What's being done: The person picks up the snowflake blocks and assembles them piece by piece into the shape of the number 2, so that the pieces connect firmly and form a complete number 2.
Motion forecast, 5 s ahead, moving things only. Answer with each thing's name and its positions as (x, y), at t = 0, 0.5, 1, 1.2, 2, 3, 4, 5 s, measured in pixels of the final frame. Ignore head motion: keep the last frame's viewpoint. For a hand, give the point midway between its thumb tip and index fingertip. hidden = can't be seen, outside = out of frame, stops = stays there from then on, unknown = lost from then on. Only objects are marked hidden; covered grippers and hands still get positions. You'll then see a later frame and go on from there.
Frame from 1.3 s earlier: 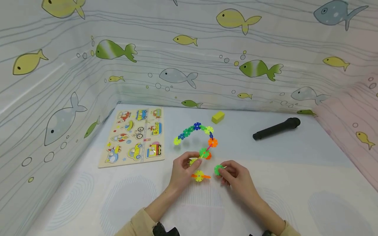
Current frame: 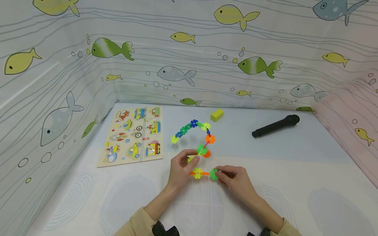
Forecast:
orange snowflake block: (207, 154) (207, 154) (207, 154) (207, 154) (207, 154) (207, 154) (210, 155) (224, 171)
right hand: (211, 173) (211, 172) (212, 173) (212, 173) (210, 176) (211, 171) (207, 157) (218, 174)

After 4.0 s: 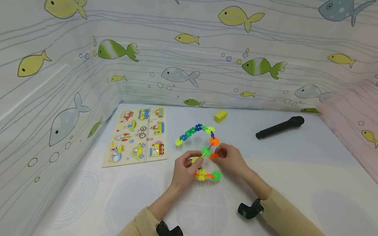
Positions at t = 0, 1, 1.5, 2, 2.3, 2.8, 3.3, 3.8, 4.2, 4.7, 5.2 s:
multicolored snowflake block chain: (206, 152) (206, 150) (204, 150) (206, 151) (207, 153) (210, 154) (218, 150) stops
green snowflake block: (216, 176) (217, 175) (216, 173) (217, 174) (216, 175) (219, 173) (226, 167) (225, 169) stops
orange snowflake block: (214, 156) (228, 172) (226, 173) (225, 175) (224, 176) (227, 173) (233, 165) (232, 167) stops
left hand: (199, 156) (197, 155) (197, 154) (198, 157) (200, 158) (203, 156) (211, 152) (199, 166) (198, 165) (188, 138) (188, 137)
right hand: (211, 158) (221, 175) (221, 177) (221, 178) (220, 179) (222, 177) (228, 171) stops

